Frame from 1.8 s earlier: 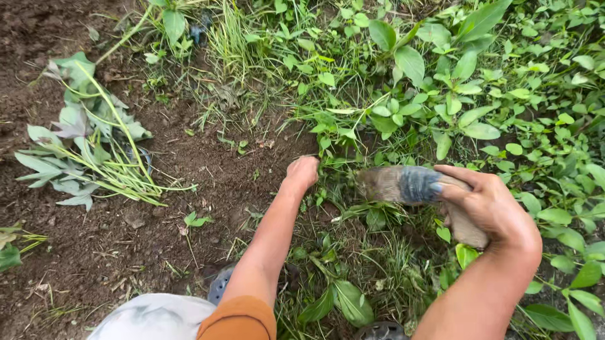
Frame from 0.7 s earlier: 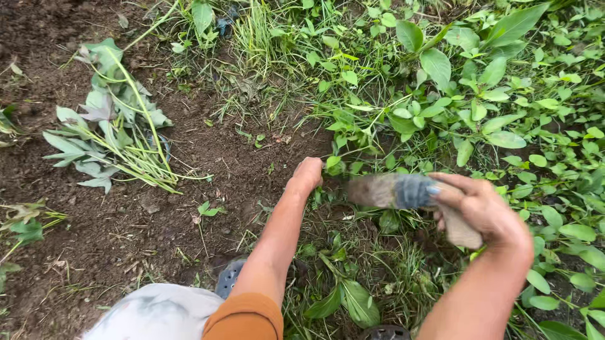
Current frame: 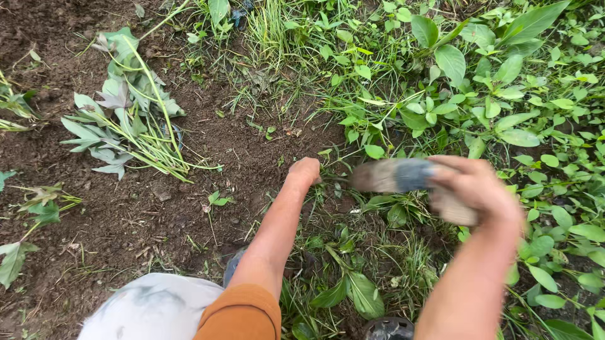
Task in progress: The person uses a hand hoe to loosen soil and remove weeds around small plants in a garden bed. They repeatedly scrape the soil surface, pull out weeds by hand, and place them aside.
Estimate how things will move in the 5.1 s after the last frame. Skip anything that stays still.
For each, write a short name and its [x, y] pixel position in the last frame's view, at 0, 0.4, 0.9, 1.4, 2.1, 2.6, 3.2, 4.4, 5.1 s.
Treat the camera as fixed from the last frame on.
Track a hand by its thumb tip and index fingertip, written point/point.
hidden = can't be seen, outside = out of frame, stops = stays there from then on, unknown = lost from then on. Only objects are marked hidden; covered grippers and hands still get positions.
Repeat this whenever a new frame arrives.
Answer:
hand hoe with blue-wrapped wooden handle: [412, 176] [404, 180] [363, 191] [361, 196] [416, 158] [418, 171] [402, 183] [360, 161] [392, 147]
small tuft of green weeds: [325, 157] [319, 158] [318, 165] [305, 166] [363, 184] hidden hidden hidden hidden
left hand: [318, 182]/[313, 174] [316, 188]/[317, 181] [317, 192]/[319, 176] [304, 184]/[307, 174] [348, 201]/[349, 193] [388, 222]/[391, 202] [340, 174]/[344, 170] [289, 211]/[289, 205] [325, 180]/[330, 170]
right hand: [434, 173]/[430, 157] [426, 182]/[422, 166] [383, 190]/[378, 176] [373, 196]/[366, 177] [429, 172]/[432, 144] [428, 180]/[431, 156] [420, 196]/[415, 169] [380, 170]/[369, 142] [406, 162]/[407, 133]

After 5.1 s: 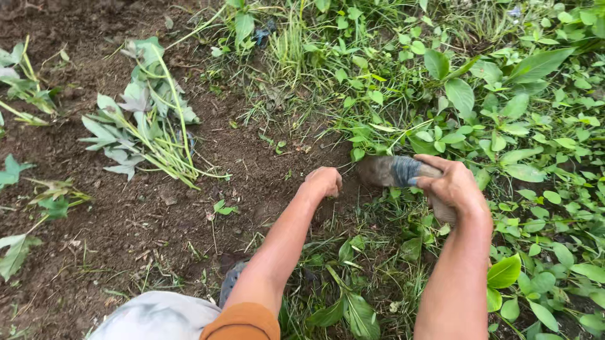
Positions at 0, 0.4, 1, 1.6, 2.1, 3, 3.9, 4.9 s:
hand hoe with blue-wrapped wooden handle: [405, 172] [477, 164] [484, 176] [498, 158] [527, 124] [535, 161] [491, 155] [557, 169]
left hand: [334, 197]/[340, 188] [373, 172]/[377, 167] [413, 165]/[415, 161] [447, 128]/[440, 121] [426, 121]/[423, 122] [440, 160]/[445, 147] [417, 139]/[414, 139] [424, 149]/[429, 142]
right hand: [418, 187]/[420, 159] [478, 177]/[498, 155] [493, 181]/[500, 162] [501, 173]/[523, 154] [522, 143]/[549, 122] [543, 184]/[564, 164] [498, 168]/[515, 149] [564, 186]/[582, 164]

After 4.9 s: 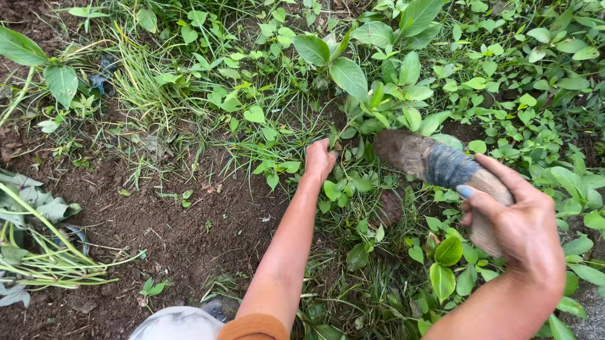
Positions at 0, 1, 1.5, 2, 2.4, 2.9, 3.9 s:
hand hoe with blue-wrapped wooden handle: [449, 168] [381, 182] [394, 199] [414, 196] [462, 200] [433, 204] [427, 203]
left hand: [331, 154]/[334, 143] [308, 164]/[309, 158] [330, 173]/[330, 171] [346, 174]/[351, 168] [348, 165]/[346, 168] [341, 172]/[341, 167] [337, 177]/[334, 173]
right hand: [459, 191]/[472, 154] [388, 209]/[395, 172] [402, 210]/[412, 180] [427, 209]/[434, 181] [473, 218]/[484, 183] [449, 227]/[456, 198] [434, 218]/[443, 192]

